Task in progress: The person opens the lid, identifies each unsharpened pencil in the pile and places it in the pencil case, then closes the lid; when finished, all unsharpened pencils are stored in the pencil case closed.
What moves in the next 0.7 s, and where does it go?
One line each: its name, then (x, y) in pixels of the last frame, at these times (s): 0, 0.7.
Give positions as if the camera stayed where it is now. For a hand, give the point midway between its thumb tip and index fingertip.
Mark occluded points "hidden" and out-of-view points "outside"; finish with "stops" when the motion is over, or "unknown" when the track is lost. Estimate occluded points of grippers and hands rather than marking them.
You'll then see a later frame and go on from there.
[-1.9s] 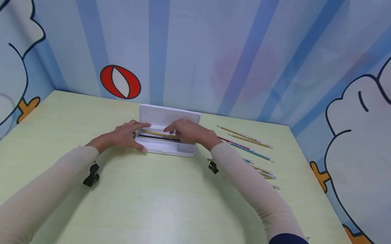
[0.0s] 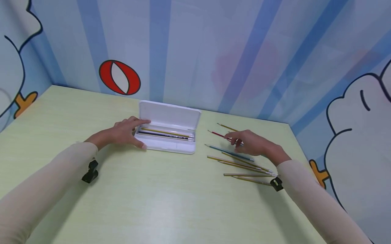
right hand: (226, 142) (233, 154)

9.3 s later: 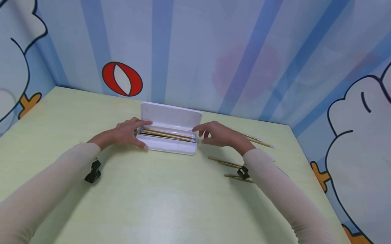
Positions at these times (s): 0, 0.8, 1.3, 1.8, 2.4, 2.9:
right hand: (197, 136) (224, 152) (229, 158) stops

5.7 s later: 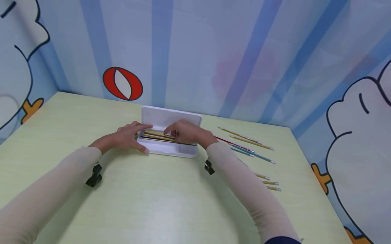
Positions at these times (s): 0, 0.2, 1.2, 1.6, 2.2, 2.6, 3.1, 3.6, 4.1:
right hand: (171, 135) (169, 136) (183, 136) (208, 141) (230, 156) (238, 165) (243, 174) stops

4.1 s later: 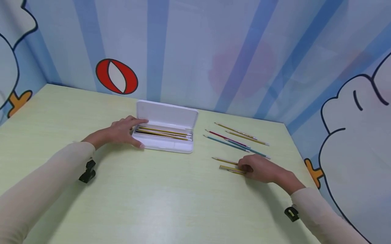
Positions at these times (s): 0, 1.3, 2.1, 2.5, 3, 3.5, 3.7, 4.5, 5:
white hinged pencil case: (165, 129) (165, 129) (165, 129) (165, 129) (165, 129) (165, 129) (165, 129) (165, 132) (166, 138)
yellow unsharpened pencil: (246, 172) (194, 138) (167, 132) (164, 132) stops
left hand: (150, 133) (150, 133) (150, 132) (150, 133) (150, 133) (150, 133) (150, 133) (146, 134) (162, 137)
right hand: (239, 169) (191, 137) (165, 129) (161, 129) (162, 129) (176, 110) (180, 112) (180, 120) (178, 133)

